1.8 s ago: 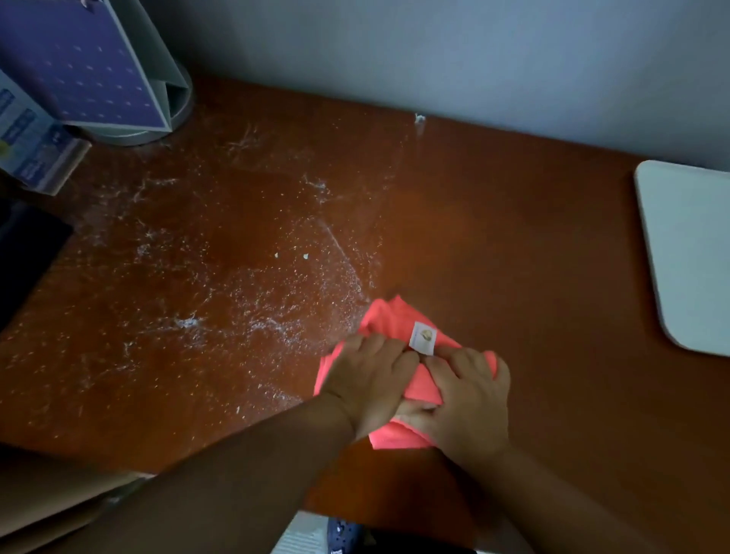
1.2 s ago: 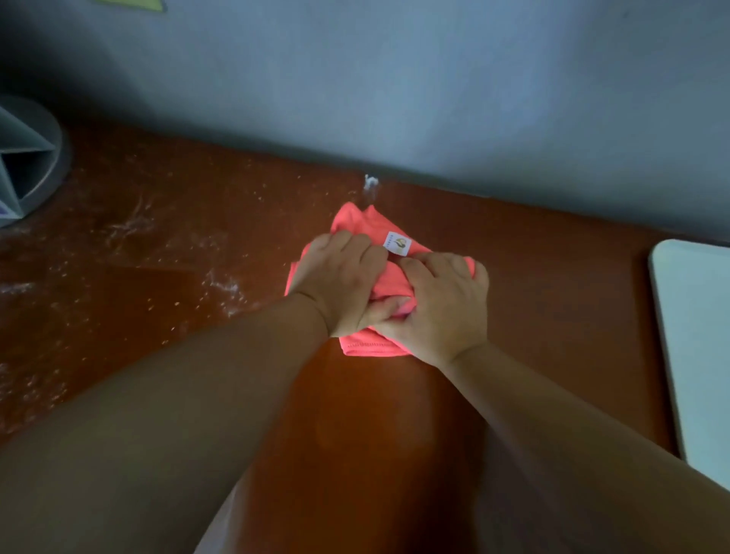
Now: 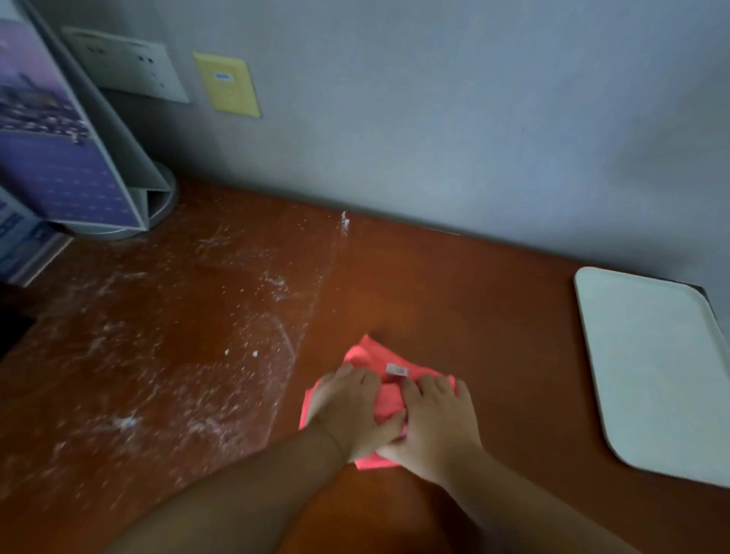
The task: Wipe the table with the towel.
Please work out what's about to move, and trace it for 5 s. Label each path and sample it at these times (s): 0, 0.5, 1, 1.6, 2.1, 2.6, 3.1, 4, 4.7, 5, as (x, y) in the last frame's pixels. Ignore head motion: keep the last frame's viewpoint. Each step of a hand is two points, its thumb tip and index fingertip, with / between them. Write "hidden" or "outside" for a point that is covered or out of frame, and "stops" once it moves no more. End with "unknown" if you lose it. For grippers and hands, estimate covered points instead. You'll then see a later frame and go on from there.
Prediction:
coral pink towel: (380, 402) outside outside (269, 392) (296, 288) (326, 214) (293, 298) outside (193, 335) (238, 240)
left hand: (404, 407)/(374, 385) outside outside (269, 384)/(261, 384) (300, 268)/(292, 276) (327, 190)/(317, 192) (294, 300)/(285, 309) outside (192, 320)/(191, 323) (235, 229)/(233, 238)
right hand: (375, 443)/(403, 391) outside outside (265, 394)/(291, 369) (295, 276)/(316, 263) (316, 207)/(337, 197) (291, 318)/(318, 283) outside (180, 331)/(222, 308) (225, 239)/(256, 214)

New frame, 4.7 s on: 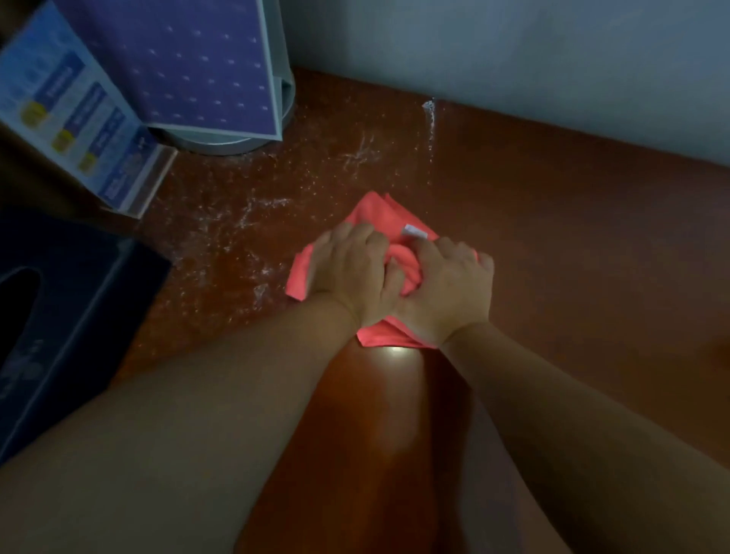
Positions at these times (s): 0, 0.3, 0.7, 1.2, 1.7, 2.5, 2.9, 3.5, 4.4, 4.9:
coral pink towel: (386, 271) (403, 149) (410, 102) (390, 282) (305, 531) (311, 271) (364, 121) (378, 106) outside (359, 433)
left hand: (392, 253)/(373, 256) (407, 133)/(388, 148) (419, 64)/(394, 80) (394, 309)/(379, 300) outside (318, 252)/(308, 260) (371, 94)/(361, 120) (389, 85)/(369, 112) outside/(331, 535) outside/(93, 417)
right hand: (382, 267)/(407, 237) (397, 147)/(417, 115) (409, 84)/(425, 78) (381, 333)/(411, 283) outside/(341, 512) (315, 278)/(336, 259) (368, 124)/(383, 109) (379, 113)/(391, 114) outside/(335, 551) (339, 485)/(361, 321)

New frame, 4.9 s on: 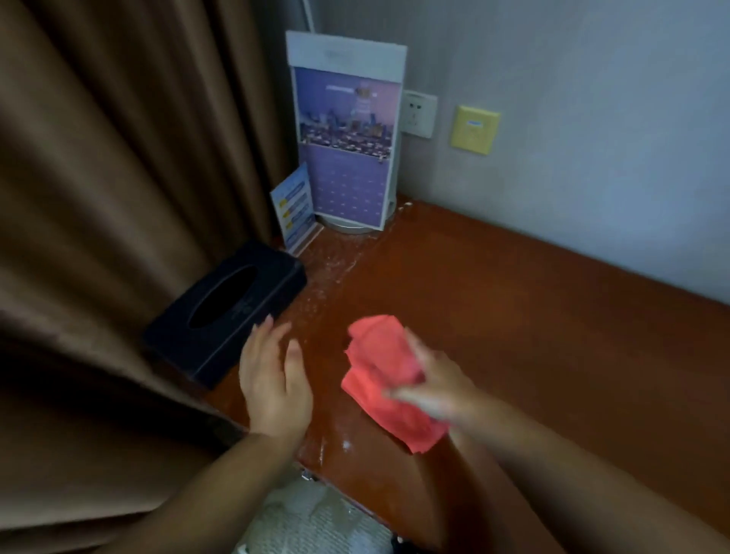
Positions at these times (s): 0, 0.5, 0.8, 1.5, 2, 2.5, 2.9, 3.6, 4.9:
coral pink towel: (391, 380) (420, 307) (464, 231) (424, 257) (412, 278) (406, 293) (341, 397) (394, 391) (374, 481)
left hand: (289, 341)/(287, 320) (330, 370)/(318, 351) (432, 348)/(410, 315) (431, 340)/(403, 310) (424, 319)/(389, 288) (335, 371)/(296, 347) (253, 448)/(225, 416) (147, 498)/(134, 472) (316, 370)/(311, 359)
right hand: (377, 395)/(405, 326) (419, 298)/(421, 273) (455, 228)/(458, 210) (423, 241)/(407, 219) (412, 270)/(389, 247) (399, 304)/(378, 272) (335, 419)/(305, 381) (393, 377)/(385, 356) (349, 477)/(333, 420)

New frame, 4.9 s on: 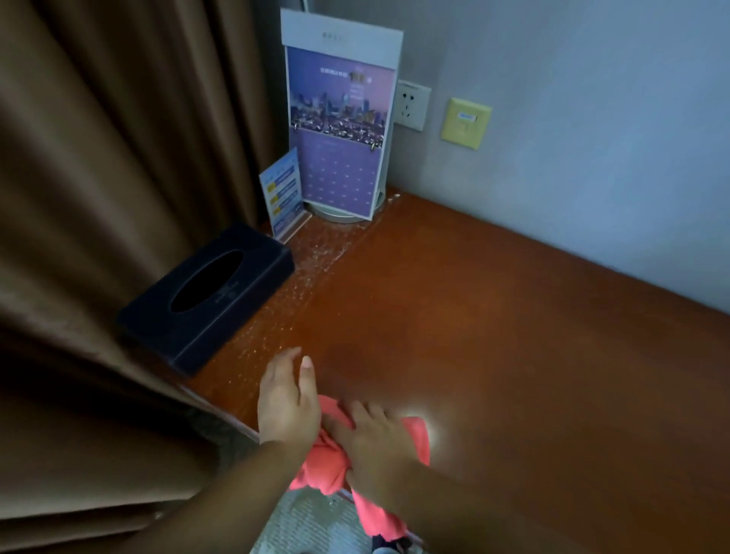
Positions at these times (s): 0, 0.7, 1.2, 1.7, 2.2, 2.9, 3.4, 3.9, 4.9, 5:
coral pink towel: (359, 463) (416, 255) (486, 234) (485, 234) (501, 240) (705, 315) outside outside outside outside
white rectangular tray: hidden hidden hidden (660, 213) (660, 213) (660, 213) outside (623, 337) (599, 313) (599, 313)
left hand: (304, 351)/(299, 342) (416, 266)/(380, 248) (422, 264)/(389, 245) (451, 255)/(435, 239) (464, 251)/(444, 236) (684, 344)/(679, 354) outside (560, 289)/(552, 290) (632, 335)/(598, 314) (638, 335)/(603, 313)
right hand: (334, 458)/(320, 403) (412, 248)/(408, 220) (487, 223)/(497, 206) (486, 229)/(496, 207) (506, 233)/(516, 221) (706, 291)/(704, 294) unknown

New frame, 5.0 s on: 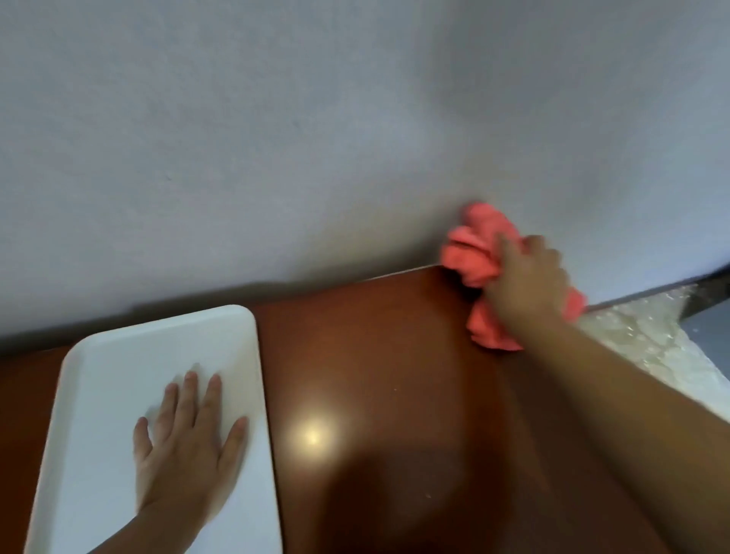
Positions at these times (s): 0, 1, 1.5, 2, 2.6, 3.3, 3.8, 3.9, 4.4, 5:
coral pink towel: (502, 276) outside (678, 479) outside outside outside (392, 325) (396, 286) (462, 298) outside
white rectangular tray: (156, 443) (175, 467) (201, 517) outside outside stops
left hand: (242, 420)/(214, 391) (279, 517)/(250, 468) outside/(314, 526) outside outside outside (367, 329)/(356, 299) (368, 293)/(361, 267) (437, 311)/(431, 287) outside/(541, 527)
right hand: (480, 281)/(484, 244) (359, 526)/(349, 445) (684, 480)/(687, 414) outside outside outside (415, 332)/(401, 296) (415, 295)/(403, 263) (486, 313)/(473, 280) outside/(608, 552)

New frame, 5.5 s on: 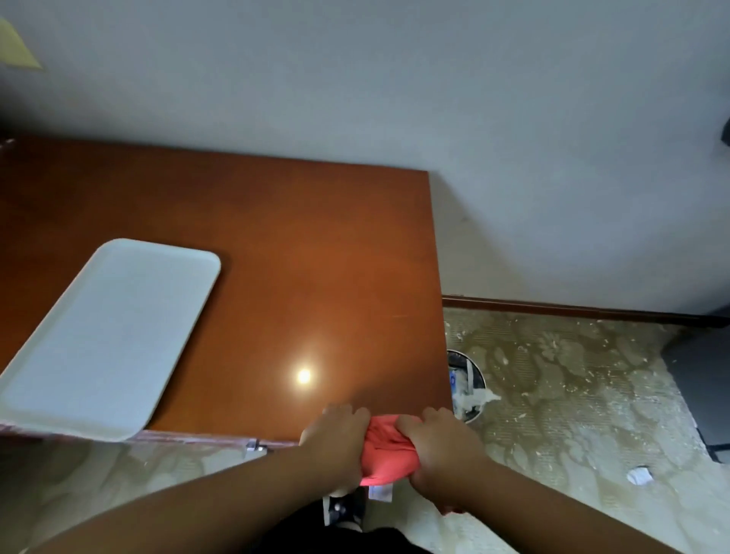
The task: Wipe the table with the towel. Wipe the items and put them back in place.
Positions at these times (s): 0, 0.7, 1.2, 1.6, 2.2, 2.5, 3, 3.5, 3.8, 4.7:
coral pink towel: (388, 450) (170, 360) (117, 339) (129, 340) (103, 346) (67, 338) (63, 285) (78, 318) (46, 320) outside
white rectangular tray: (112, 339) (112, 339) (112, 339) (75, 332) outside outside stops
dark navy tissue box: hidden outside outside outside outside outside outside outside outside (13, 310)
left hand: (346, 458)/(359, 426) (154, 340)/(210, 344) (55, 391)/(72, 390) (3, 336)/(21, 335) outside/(13, 353) outside outside outside outside outside/(29, 282)
right hand: (408, 453)/(395, 424) (161, 403)/(182, 341) (131, 277)/(163, 265) (144, 326)/(203, 325) (121, 327)/(186, 313) (55, 314)/(98, 263) (0, 311)/(20, 288) (41, 347)/(103, 290) (55, 326)/(34, 281) outside

